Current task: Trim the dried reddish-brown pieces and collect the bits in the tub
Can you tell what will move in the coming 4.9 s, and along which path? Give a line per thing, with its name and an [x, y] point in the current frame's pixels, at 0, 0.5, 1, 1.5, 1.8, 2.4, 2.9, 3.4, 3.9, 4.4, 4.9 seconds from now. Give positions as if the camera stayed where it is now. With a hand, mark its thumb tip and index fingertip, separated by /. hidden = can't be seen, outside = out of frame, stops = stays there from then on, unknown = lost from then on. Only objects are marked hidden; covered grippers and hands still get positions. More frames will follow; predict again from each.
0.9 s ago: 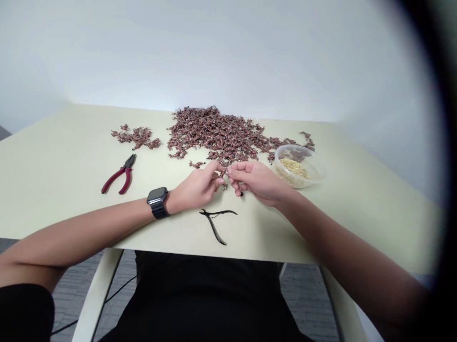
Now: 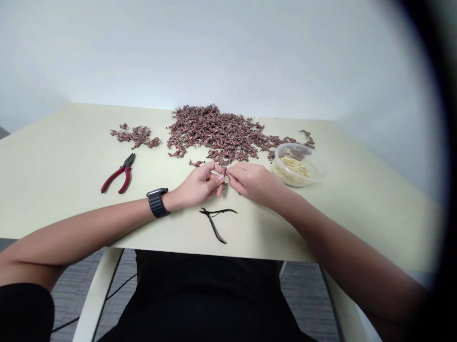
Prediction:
black-handled cutting pliers: [239, 189] [239, 189] [239, 189] [239, 189] [239, 189] [239, 189] [239, 189] [239, 189] [239, 189] [238, 175] [238, 159]
small dried reddish-brown piece: [224, 172] [225, 174] [225, 173] [223, 171] [224, 172] [225, 173] [226, 169] [226, 168] [226, 171] [215, 166] [211, 167]
left hand: [230, 175]/[223, 178] [230, 180]/[224, 180] [228, 174]/[224, 180] [229, 176]/[224, 175] [227, 170]/[224, 176] [228, 171]/[224, 179] [230, 172]/[226, 174] [228, 170]/[225, 169] [229, 169]/[226, 177] [223, 169]/[217, 169] [228, 171]/[228, 174]
right hand: [231, 177]/[234, 184] [230, 177]/[236, 187] [231, 176]/[231, 182] [226, 171]/[230, 180] [228, 170]/[231, 178] [231, 175]/[230, 181] [230, 170]/[237, 180] [230, 165]/[232, 174] [232, 175]/[230, 179] [234, 185]/[253, 191] [253, 147]/[259, 164]

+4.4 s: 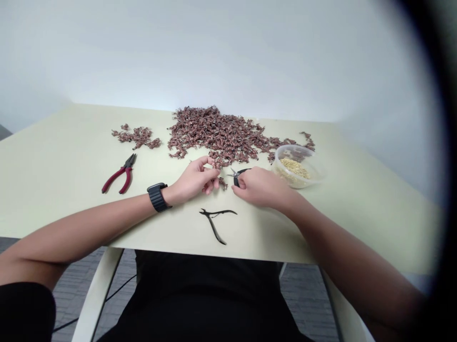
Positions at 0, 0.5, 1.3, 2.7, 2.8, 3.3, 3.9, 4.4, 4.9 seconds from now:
black-handled cutting pliers: [239, 176] [238, 160] [229, 165] [235, 166] [235, 167] [233, 170] [235, 176] [235, 167] [236, 169]
left hand: [224, 170]/[217, 170] [229, 172]/[228, 175] [231, 177]/[209, 192] [224, 166]/[224, 165] [225, 167]/[224, 165] [226, 167]/[222, 166] [219, 166]/[225, 164] [220, 161]/[223, 168] [219, 164]/[211, 174]
right hand: [234, 186]/[253, 192] [254, 149]/[259, 165] [220, 188]/[228, 157] [230, 170]/[240, 176] [230, 172]/[241, 177] [229, 174]/[237, 181] [232, 171]/[238, 186] [231, 173]/[243, 177] [232, 174]/[240, 177]

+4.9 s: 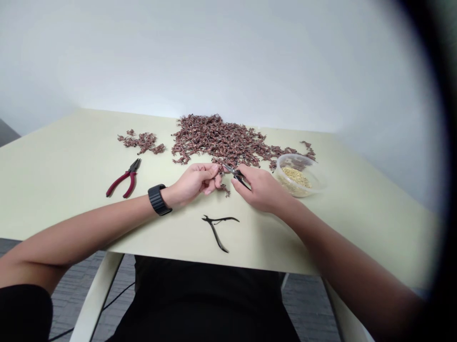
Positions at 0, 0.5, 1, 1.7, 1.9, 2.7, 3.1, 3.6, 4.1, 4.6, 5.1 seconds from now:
black-handled cutting pliers: [239, 176] [239, 176] [234, 185] [237, 176] [237, 177] [237, 182] [237, 176] [238, 176] [240, 180] [240, 173] [239, 176]
left hand: [222, 171]/[213, 180] [223, 171]/[214, 181] [223, 172]/[225, 180] [224, 168]/[222, 182] [224, 168]/[221, 182] [223, 171]/[227, 170] [223, 167]/[227, 172] [223, 166]/[228, 169] [220, 174]/[228, 157] [226, 169]/[225, 159] [226, 169]/[226, 162]
right hand: [234, 180]/[243, 184] [234, 181]/[243, 184] [230, 177]/[233, 192] [232, 181]/[243, 185] [232, 181]/[243, 185] [233, 173]/[236, 187] [232, 180]/[242, 184] [233, 181]/[244, 184] [236, 174]/[239, 191] [234, 178]/[247, 183] [235, 182]/[244, 183]

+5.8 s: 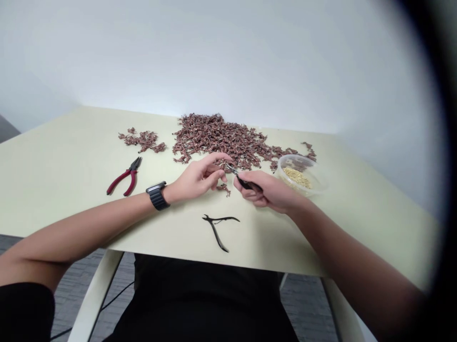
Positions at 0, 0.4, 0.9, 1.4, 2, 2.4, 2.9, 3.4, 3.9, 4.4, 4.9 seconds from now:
black-handled cutting pliers: [243, 181] [242, 171] [241, 174] [241, 175] [241, 172] [240, 175] [244, 176] [238, 175] [239, 176] [240, 175] [240, 182]
left hand: [224, 174]/[232, 160] [226, 169]/[228, 157] [226, 166]/[228, 160] [227, 170]/[227, 160] [225, 166]/[225, 160] [224, 165]/[226, 161] [221, 176]/[227, 163] [223, 167]/[225, 162] [224, 166]/[225, 162] [222, 165]/[223, 162] [225, 169]/[227, 160]

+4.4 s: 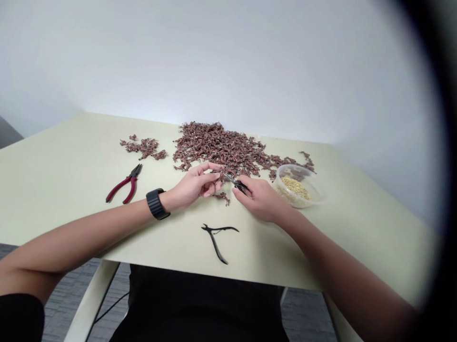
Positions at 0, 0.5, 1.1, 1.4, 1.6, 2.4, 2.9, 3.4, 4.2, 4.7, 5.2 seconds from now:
left hand: [221, 174]/[223, 171] [224, 179]/[226, 170] [225, 176]/[223, 167] [226, 177]/[225, 169] [225, 178]/[225, 169] [218, 189]/[215, 182] [217, 191]/[217, 181] [217, 191]/[218, 181] [225, 179]/[230, 168] [220, 178]/[227, 172] [227, 178]/[230, 185]
right hand: [235, 190]/[245, 194] [235, 186]/[241, 199] [234, 187]/[247, 194] [233, 188]/[246, 194] [233, 188]/[245, 195] [233, 189]/[240, 196] [232, 190]/[238, 200] [232, 191]/[238, 201] [233, 188]/[244, 195] [237, 184]/[238, 199] [232, 190]/[241, 192]

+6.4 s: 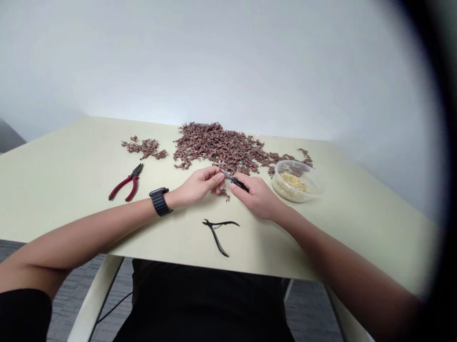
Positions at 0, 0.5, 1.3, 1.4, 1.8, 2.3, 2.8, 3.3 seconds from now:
left hand: [226, 174]/[226, 184] [221, 172]/[220, 175] [225, 172]/[225, 185] [225, 173]/[222, 186] [219, 173]/[220, 169] [223, 171]/[225, 183] [223, 171]/[226, 184] [220, 173]/[220, 174]

